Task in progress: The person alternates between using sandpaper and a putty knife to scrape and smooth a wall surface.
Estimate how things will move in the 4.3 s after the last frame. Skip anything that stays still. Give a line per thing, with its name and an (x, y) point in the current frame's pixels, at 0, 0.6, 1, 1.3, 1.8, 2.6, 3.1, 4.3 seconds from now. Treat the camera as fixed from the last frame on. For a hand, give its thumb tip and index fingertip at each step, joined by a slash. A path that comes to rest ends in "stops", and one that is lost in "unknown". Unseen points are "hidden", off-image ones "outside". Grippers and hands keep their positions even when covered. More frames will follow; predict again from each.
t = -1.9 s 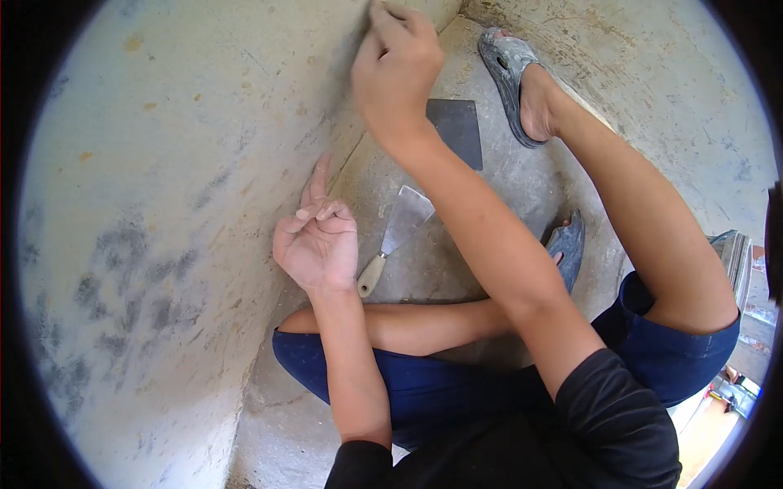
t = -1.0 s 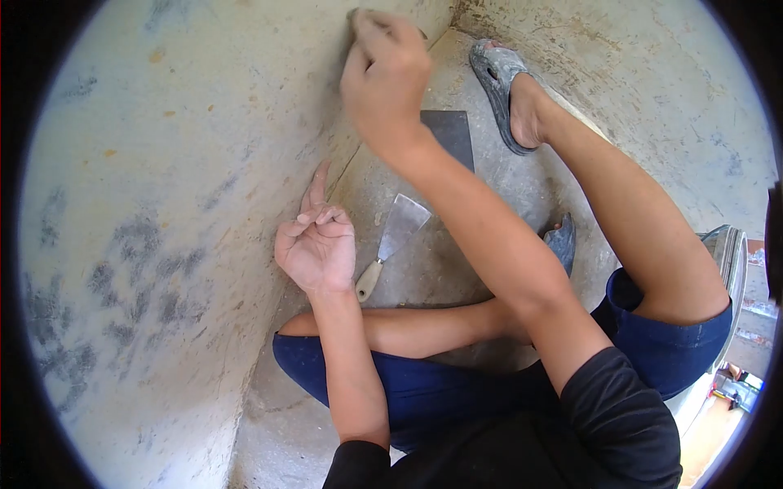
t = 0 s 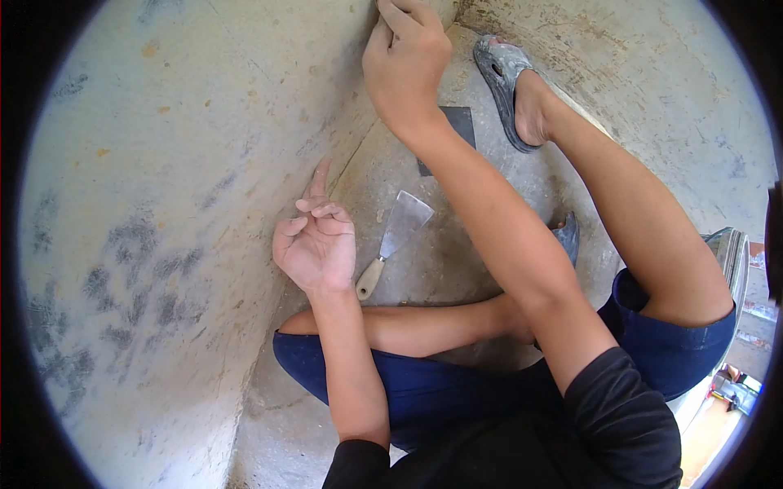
worn sandpaper sheet with tan printed back: (380, 7) (397, 13) (397, 8) (435, 8) (386, 6) (415, 162) (400, 222) (333, 268)
left hand: (295, 221)/(324, 167) (298, 224)/(323, 170) (297, 223)/(324, 168) (296, 224)/(323, 167) (301, 222)/(324, 171) (330, 187)/(329, 165) (382, 220)/(367, 196) (315, 257)/(301, 257)
right hand: (365, 38)/(358, 10) (359, 45)/(352, 19) (364, 41)/(357, 12) (368, 27)/(362, 3) (383, 27)/(378, 5) (437, 122)/(423, 101) (416, 190)/(406, 177) (363, 253)/(388, 239)

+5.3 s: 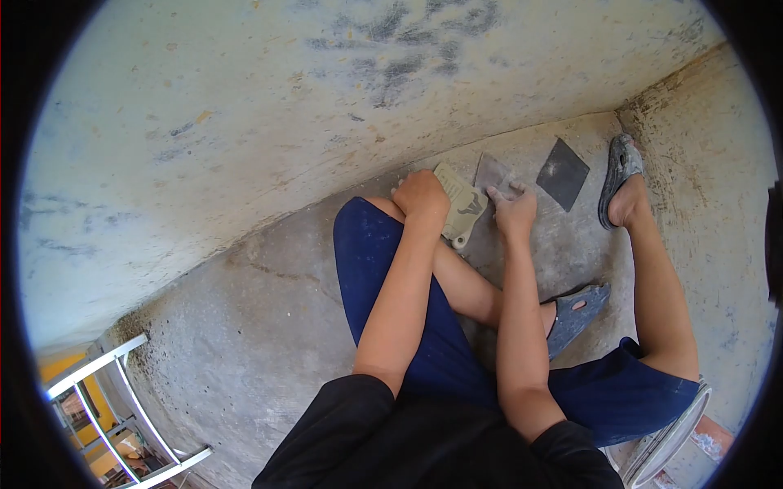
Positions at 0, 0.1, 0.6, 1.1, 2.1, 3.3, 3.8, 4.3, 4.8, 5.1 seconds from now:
putty knife with cream handle: (489, 186) (490, 186) (502, 166) (458, 161) (413, 167) (409, 168) (409, 165) (408, 163) (414, 164) (414, 160)
left hand: (428, 189)/(426, 186) (429, 190)/(427, 186) (425, 178)/(417, 167) (455, 152)/(464, 161) (393, 151)/(400, 168) (385, 155)/(394, 174) (385, 152)/(391, 173) (385, 151)/(390, 172) (389, 151)/(398, 170) (391, 150)/(399, 171)
right hand: (490, 187)/(506, 194) (487, 189)/(507, 190) (502, 166)/(502, 167) (467, 171)/(460, 182) (407, 187)/(404, 194) (403, 190)/(405, 202) (402, 187)/(408, 202) (401, 185)/(405, 198) stops

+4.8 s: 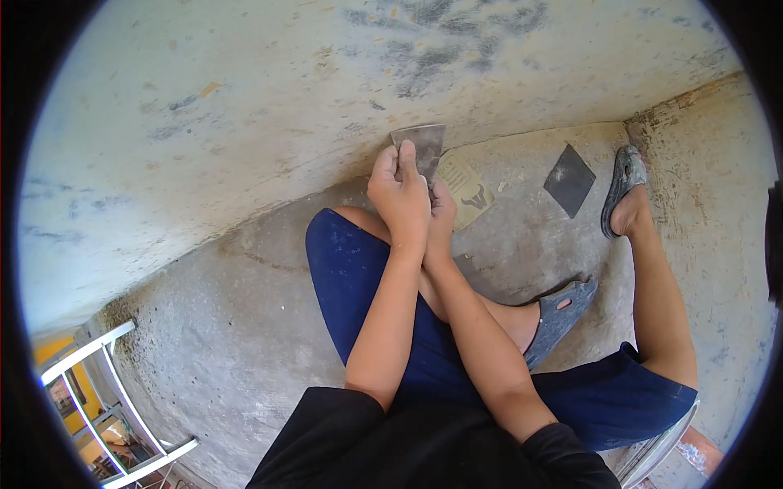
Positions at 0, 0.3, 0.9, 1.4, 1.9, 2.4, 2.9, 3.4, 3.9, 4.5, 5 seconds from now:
putty knife with cream handle: (425, 159) (424, 155) (420, 129) (416, 165) (411, 170) (403, 167) (375, 172) (384, 171) (398, 170) (393, 170) (385, 172)
left hand: (404, 144)/(411, 164) (406, 143)/(413, 166) (398, 113)/(407, 143) (391, 156)/(401, 167) (378, 156)/(403, 160) (372, 154)/(400, 161) (343, 166)/(372, 163) (359, 163)/(389, 165) (364, 160)/(393, 162) (362, 159)/(390, 163) (355, 162)/(384, 164)
right hand: (415, 182)/(413, 186) (416, 180)/(413, 191) (414, 153)/(415, 162) (416, 197)/(423, 202) (434, 184)/(431, 179) (428, 183)/(423, 176) (406, 181)/(408, 178) (413, 183)/(409, 174) (418, 180)/(416, 174) (420, 183)/(415, 178) (414, 184)/(409, 176)

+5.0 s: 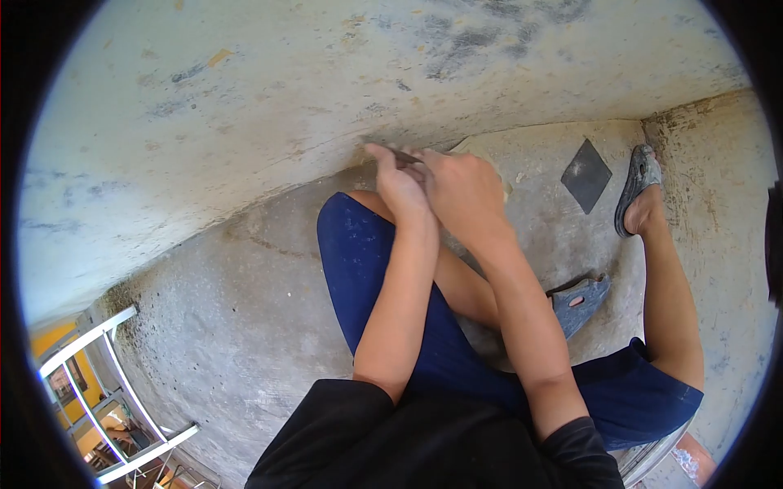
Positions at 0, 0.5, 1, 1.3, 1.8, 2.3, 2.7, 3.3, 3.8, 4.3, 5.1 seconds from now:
putty knife with cream handle: (404, 156) (397, 158) (406, 156) (429, 154) (398, 157) (426, 148) (382, 156) (409, 152) (419, 153) (400, 147) (386, 153)
left hand: (372, 145)/(403, 148) (369, 146)/(398, 150) (369, 143)/(404, 148) (390, 136)/(421, 147) (356, 143)/(390, 143) (387, 134)/(419, 140) (341, 144)/(370, 137) (365, 132)/(393, 141) (376, 132)/(398, 136) (361, 133)/(389, 138) (352, 141)/(388, 137)
right hand: (435, 171)/(430, 162) (429, 171)/(425, 166) (433, 172)/(434, 168) (452, 170)/(450, 169) (427, 170)/(421, 163) (446, 162)/(447, 160) (400, 172)/(404, 167) (418, 167)/(421, 161) (425, 167)/(427, 168) (420, 159)/(426, 161) (424, 168)/(420, 162)

